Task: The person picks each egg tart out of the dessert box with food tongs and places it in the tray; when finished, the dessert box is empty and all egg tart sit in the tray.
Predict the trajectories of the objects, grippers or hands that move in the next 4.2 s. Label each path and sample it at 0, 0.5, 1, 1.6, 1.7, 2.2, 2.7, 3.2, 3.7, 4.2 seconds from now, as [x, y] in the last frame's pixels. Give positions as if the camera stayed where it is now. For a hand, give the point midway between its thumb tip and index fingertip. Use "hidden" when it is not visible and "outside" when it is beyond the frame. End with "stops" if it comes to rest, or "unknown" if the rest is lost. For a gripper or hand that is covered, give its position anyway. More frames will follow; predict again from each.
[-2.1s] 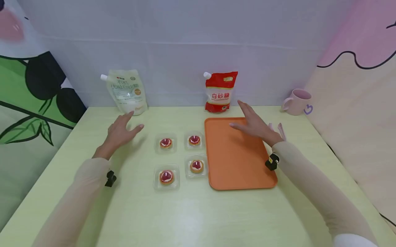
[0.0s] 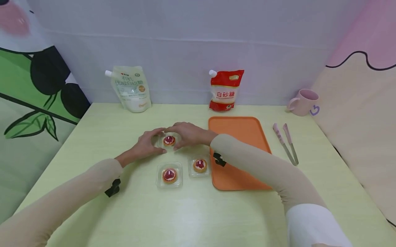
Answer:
clear plastic dessert box lid: [169, 140] [170, 140] [169, 139] [170, 137] [170, 136] [172, 130] [173, 124] [174, 113] [167, 113] [168, 111]
left hand: [161, 139] [162, 139] [161, 139] [161, 139] [162, 140] [162, 138] [162, 139] [157, 135] [155, 106] [158, 103]
right hand: [163, 140] [162, 141] [162, 141] [160, 139] [160, 138] [164, 133] [166, 124] [168, 110] [166, 105] [169, 102]

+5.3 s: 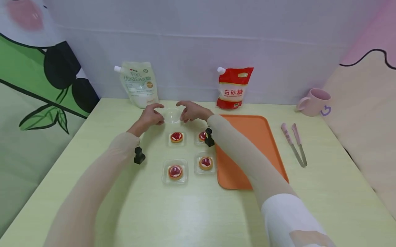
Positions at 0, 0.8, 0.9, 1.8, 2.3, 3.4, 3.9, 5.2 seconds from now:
left hand: [158, 113] [160, 115] [160, 115] [161, 107] [190, 126] [197, 136] [198, 136] [199, 134]
right hand: [173, 113] [174, 115] [174, 115] [187, 105] [199, 114] [200, 136] stops

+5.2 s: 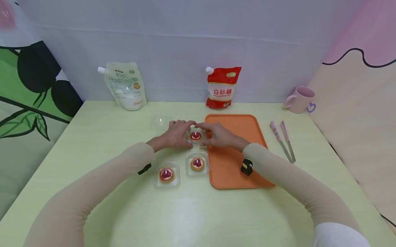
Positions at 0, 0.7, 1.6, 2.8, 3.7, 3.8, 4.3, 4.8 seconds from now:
clear plastic dessert box lid: [196, 135] [195, 134] [195, 133] [197, 130] [212, 126] [212, 125] [207, 122] [197, 114]
left hand: [189, 135] [189, 135] [188, 134] [190, 131] [189, 135] [189, 135] [189, 131] [191, 106]
right hand: [192, 136] [191, 135] [190, 133] [194, 130] [208, 126] [207, 126] [205, 121] [201, 109]

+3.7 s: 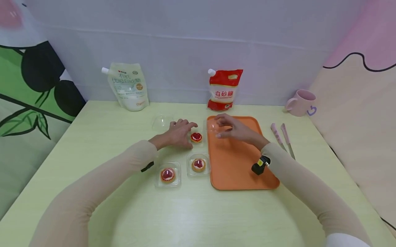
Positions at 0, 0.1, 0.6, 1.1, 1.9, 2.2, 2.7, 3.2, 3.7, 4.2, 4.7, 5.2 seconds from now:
clear plastic dessert box lid: [213, 127] [214, 126] [209, 123] [199, 114] [193, 102] [193, 105] [194, 115] stops
left hand: [190, 136] [190, 136] [190, 132] [193, 107] [180, 91] [179, 100] [180, 112] [183, 115] [183, 112] [178, 100] [168, 117] [165, 150]
right hand: [209, 127] [209, 126] [206, 121] [203, 110] [197, 95] [195, 103] [194, 113] [196, 115] [196, 114] [197, 109] [191, 103] [177, 131]

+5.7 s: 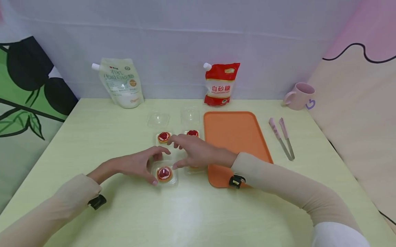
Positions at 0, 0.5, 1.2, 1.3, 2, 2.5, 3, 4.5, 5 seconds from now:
clear plastic dessert box lid: [164, 173] [164, 172] [165, 166] [165, 166] [165, 165] [165, 165] [166, 164] [173, 159] [175, 144]
clear box base with egg tart: [164, 174] [164, 173] [165, 168] stops
right hand: [165, 156] [162, 168] [161, 170] [161, 170] [160, 169] [162, 168] [162, 169] [172, 159] [172, 144]

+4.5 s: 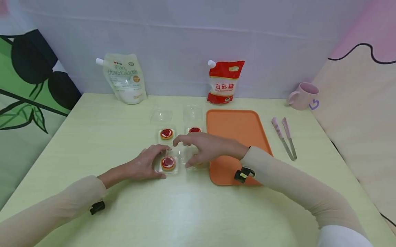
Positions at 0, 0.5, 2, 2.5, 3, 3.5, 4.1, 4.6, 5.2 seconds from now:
clear plastic dessert box lid: [175, 156] [178, 141] [160, 125] [146, 116] [139, 118] [139, 124] [140, 129] stops
left hand: [163, 162] [164, 164] [151, 114] [133, 108] [127, 113] [125, 119] [125, 123] [126, 124] [124, 122]
right hand: [175, 156] [174, 141] [163, 112] [150, 110] [142, 116] [140, 121] [139, 126] [139, 126] [140, 117]

